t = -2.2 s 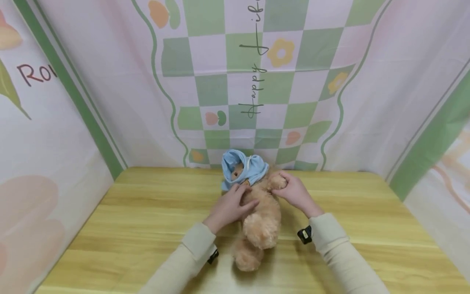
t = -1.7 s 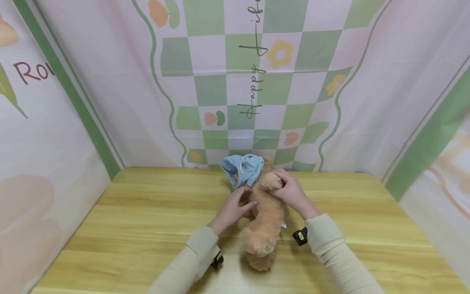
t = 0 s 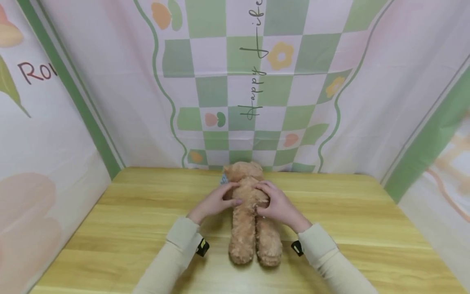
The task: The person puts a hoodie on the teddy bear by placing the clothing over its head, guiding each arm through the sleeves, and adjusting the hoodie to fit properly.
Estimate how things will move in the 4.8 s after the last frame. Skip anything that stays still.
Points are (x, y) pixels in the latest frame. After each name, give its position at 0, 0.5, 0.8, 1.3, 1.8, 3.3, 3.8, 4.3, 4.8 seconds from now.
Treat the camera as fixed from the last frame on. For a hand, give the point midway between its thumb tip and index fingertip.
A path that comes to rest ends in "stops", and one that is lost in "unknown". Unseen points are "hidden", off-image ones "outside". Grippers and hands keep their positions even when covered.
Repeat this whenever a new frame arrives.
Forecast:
brown teddy bear: (250, 206) (254, 208) (259, 214) (256, 216) (255, 218) (250, 221) stops
light blue hoodie: (224, 179) (229, 180) (231, 182) (230, 184) (242, 173) (252, 178) (251, 181) stops
left hand: (252, 191) (265, 193) (269, 203) (262, 212) (263, 197) (254, 187) stops
right hand: (264, 196) (268, 189) (276, 178) (265, 174) (265, 180) (270, 186) (269, 187) (267, 186) (268, 193)

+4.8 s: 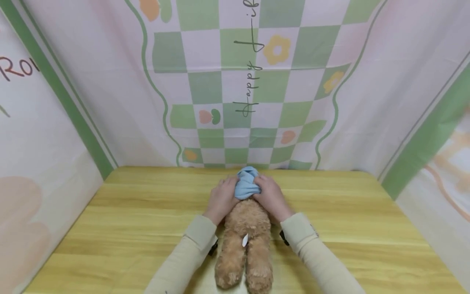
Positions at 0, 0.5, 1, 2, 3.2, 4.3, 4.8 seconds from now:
left hand: (249, 186) (253, 188) (250, 194) (249, 185) (252, 196) (254, 193) (256, 196)

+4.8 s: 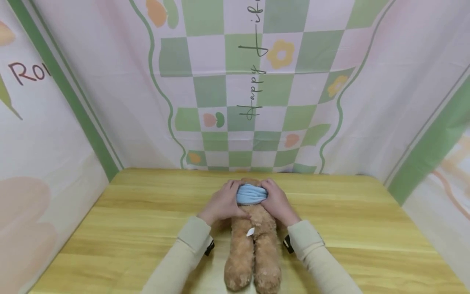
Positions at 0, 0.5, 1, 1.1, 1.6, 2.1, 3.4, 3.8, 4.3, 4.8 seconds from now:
left hand: (260, 199) (259, 202) (259, 203) (259, 202) (264, 203) (265, 205) (263, 210) (266, 213) (266, 207) (259, 177)
right hand: (270, 194) (271, 199) (267, 194) (267, 190) (262, 186) (268, 184) (261, 186) (267, 181) (278, 182) (278, 190)

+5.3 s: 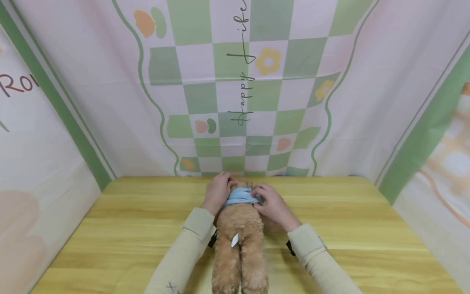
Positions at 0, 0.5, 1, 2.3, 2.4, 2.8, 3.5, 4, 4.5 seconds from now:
brown teddy bear: (240, 225) (241, 223) (241, 223) (245, 218) (246, 218) (247, 219) (239, 213) stops
left hand: (245, 182) (243, 181) (241, 195) (254, 210) (254, 212) (250, 215) (239, 209) (237, 200) (248, 205)
right hand: (262, 200) (266, 200) (264, 196) (263, 203) (265, 207) (270, 212) (262, 210) (263, 205) (263, 201)

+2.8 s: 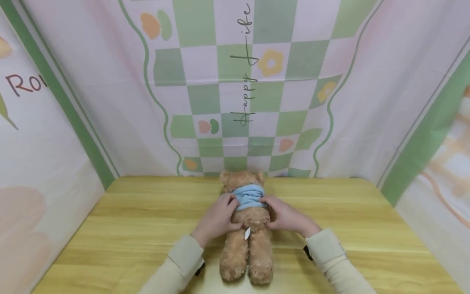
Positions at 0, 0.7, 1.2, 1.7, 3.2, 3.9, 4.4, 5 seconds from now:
brown teddy bear: (249, 219) (241, 212) (237, 211) (238, 211) (238, 211) (243, 212) (245, 211) (247, 213)
light blue hoodie: (248, 197) (241, 197) (239, 191) (241, 192) (242, 193) (246, 196) stops
left hand: (251, 215) (241, 208) (239, 200) (250, 205) (252, 201) (256, 201) (237, 199) (241, 200)
right hand: (271, 212) (264, 210) (264, 205) (265, 201) (270, 210) (263, 207) (257, 203) (261, 204)

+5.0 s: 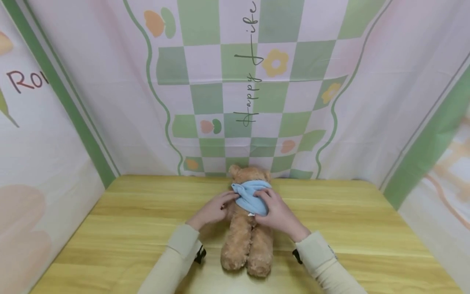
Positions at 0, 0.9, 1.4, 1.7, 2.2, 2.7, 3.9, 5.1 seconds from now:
brown teddy bear: (249, 214) (249, 214) (245, 213) (244, 213) (241, 211) (239, 210) stops
light blue hoodie: (251, 197) (250, 198) (246, 198) (246, 197) (242, 193) (240, 193) stops
left hand: (243, 202) (244, 208) (237, 203) (239, 207) (243, 207) (246, 207) (249, 208) (233, 209)

